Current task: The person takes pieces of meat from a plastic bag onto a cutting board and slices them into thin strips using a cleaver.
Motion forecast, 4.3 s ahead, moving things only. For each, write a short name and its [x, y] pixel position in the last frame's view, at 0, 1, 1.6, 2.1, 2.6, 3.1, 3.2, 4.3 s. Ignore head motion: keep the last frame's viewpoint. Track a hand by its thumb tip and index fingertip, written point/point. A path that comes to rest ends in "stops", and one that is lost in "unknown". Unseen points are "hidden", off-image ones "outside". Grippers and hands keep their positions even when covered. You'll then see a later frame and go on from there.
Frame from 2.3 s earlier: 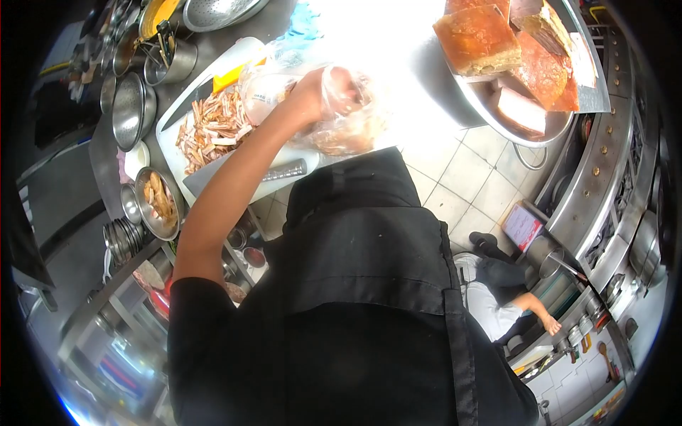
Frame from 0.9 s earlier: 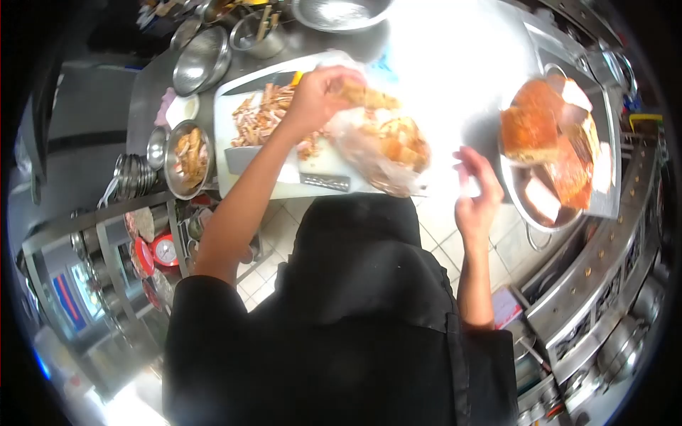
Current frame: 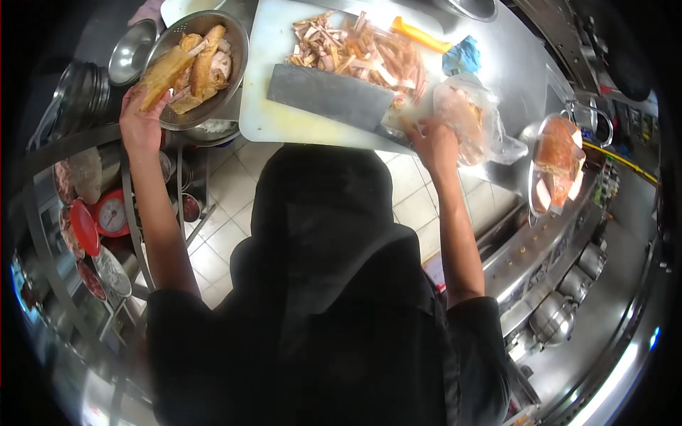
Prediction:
steel cleaver: [339, 98] [339, 98] [356, 81] [393, 157] stops
clear plastic bag of meat: [471, 121] [471, 121] [471, 121] [467, 138] [459, 130] [470, 134] [476, 136] [458, 127]
golden-skinned slab of meat: [164, 75] [166, 93] [187, 67] stops
flat tan piece of meat: hidden hidden hidden hidden hidden [464, 107] [473, 110] [453, 97]
left hand: [143, 89]/[141, 82] [148, 108]/[154, 87] [177, 70]/[176, 59] [465, 112]/[470, 109] [459, 96]/[462, 96] [459, 96]/[472, 102] [470, 96]/[478, 103] [450, 92]/[454, 94]
right hand: [416, 130]/[422, 122] [389, 160]/[382, 123] [421, 157]/[412, 121] [425, 196]/[422, 180] [423, 195]/[419, 178] [425, 195]/[420, 179] stops

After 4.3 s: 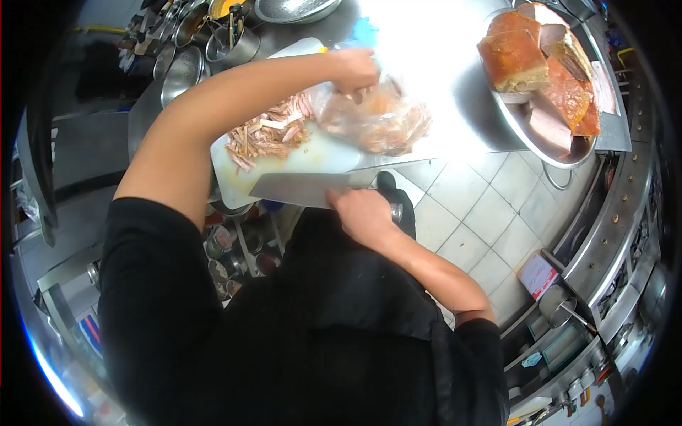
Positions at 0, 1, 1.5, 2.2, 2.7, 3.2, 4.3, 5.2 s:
steel cleaver: [306, 190] [263, 167] [262, 171] [252, 181] [253, 180] [241, 168] [246, 180] [235, 185]
clear plastic bag of meat: [378, 117] [352, 100] stops
flat tan piece of meat: [359, 92] [188, 171] [238, 184] [238, 182] [240, 184] [238, 181] [238, 184] [239, 189]
left hand: [349, 91]/[359, 87] [192, 184]/[191, 173] [235, 205]/[225, 191] [237, 203]/[226, 194] stops
right hand: [349, 212]/[338, 199] [287, 175]/[284, 166] [292, 195]/[292, 189] [274, 206]/[277, 198] [276, 206]/[277, 199] [266, 201]/[268, 193] [270, 208]/[267, 195] [259, 215]/[254, 204]

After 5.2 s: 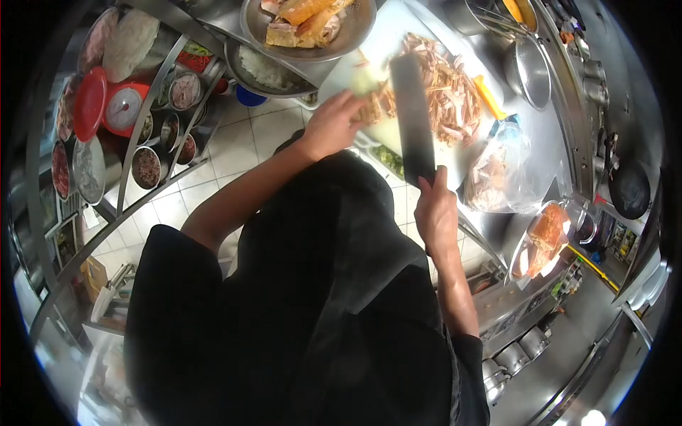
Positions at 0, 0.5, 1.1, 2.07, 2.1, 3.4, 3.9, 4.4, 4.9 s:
steel cleaver: [413, 124] [431, 123] [396, 132] [390, 132] [389, 133] [433, 127] [407, 153] [460, 178] [476, 198]
clear plastic bag of meat: [501, 173] [501, 173] [501, 173] [501, 173] [501, 173] [501, 173] [501, 173] [501, 173] [487, 180]
flat tan piece of meat: [372, 108] [373, 106] [372, 108] [368, 109] [369, 109] [393, 101] [410, 98] hidden hidden
left hand: [362, 123]/[364, 106] [356, 120]/[364, 108] [356, 115]/[364, 109] [352, 113]/[363, 109] [350, 113]/[364, 110] [379, 112]/[386, 106] [359, 89]/[381, 67] [521, 165]/[521, 171] [499, 153]/[499, 148]
right hand: [419, 180]/[430, 171] [435, 172]/[443, 169] [407, 179]/[415, 168] [405, 183]/[414, 172] [401, 182]/[410, 169] [444, 180]/[452, 171] [421, 212]/[425, 203] [460, 226]/[461, 212] [472, 231]/[472, 229]

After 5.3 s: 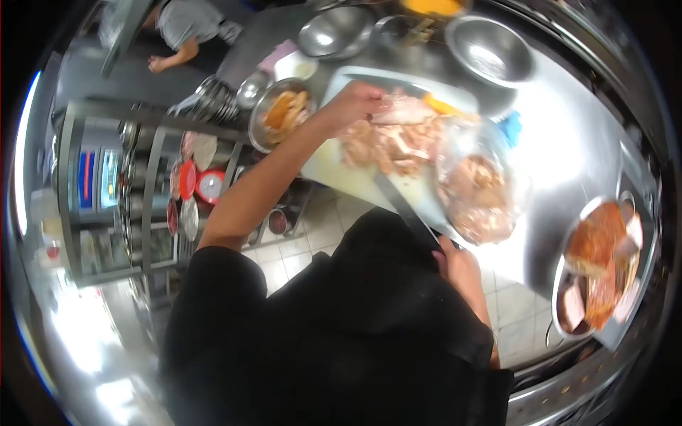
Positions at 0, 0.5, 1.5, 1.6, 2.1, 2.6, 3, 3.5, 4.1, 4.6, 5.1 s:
steel cleaver: [405, 210] [346, 177] [415, 227] [414, 231] [398, 220] [356, 186] [365, 179] [377, 180] [352, 171] [339, 173] [340, 176]
clear plastic bag of meat: [477, 190] [477, 190] [483, 202] [482, 200] [478, 186] stops
pale pink piece of meat: [403, 109] [286, 110] [282, 105] stops
long golden piece of meat: hidden hidden hidden hidden [479, 146] [326, 107] [297, 117] [326, 155] [286, 182] [298, 191] [295, 190]
small scrap of meat: hidden hidden hidden hidden hidden [360, 146] [336, 136] [338, 150] [340, 165] stops
left hand: [389, 103]/[394, 108] [276, 115]/[277, 107] [496, 196]/[504, 195] [493, 194]/[501, 193] [464, 141]/[467, 130] [338, 121]/[338, 108] [306, 121]/[303, 113] [328, 160]/[329, 150] [294, 177]/[293, 173] [299, 184]/[302, 180] [290, 184]/[297, 178]
right hand: [438, 254]/[441, 246] [369, 213]/[374, 206] [440, 275]/[438, 257] [438, 272]/[440, 265] [430, 260]/[434, 252] [375, 217]/[385, 205] [381, 212]/[388, 204] [397, 213]/[402, 203] [373, 203]/[378, 197] [358, 208]/[362, 201] [363, 206]/[366, 197]

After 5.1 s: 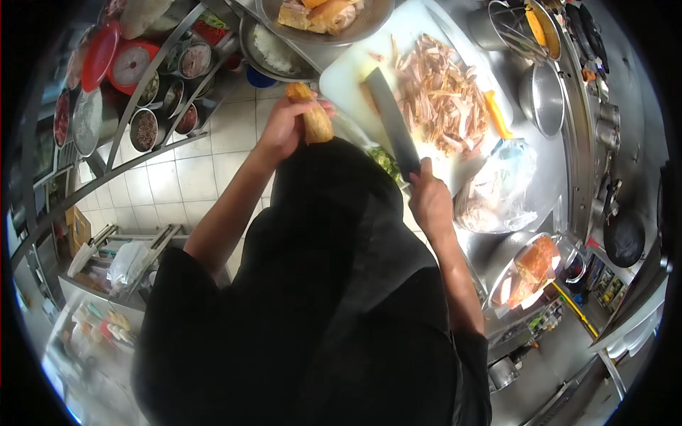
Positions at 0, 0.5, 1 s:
steel cleaver: [392, 125] [403, 117] [423, 127]
long golden piece of meat: [311, 112] [296, 101] [372, 91]
left hand: [310, 101]/[317, 94] [287, 93]/[291, 76] [365, 82]/[384, 73]
right hand: [414, 177]/[423, 169] [422, 170]/[429, 164] [439, 171]/[448, 163]

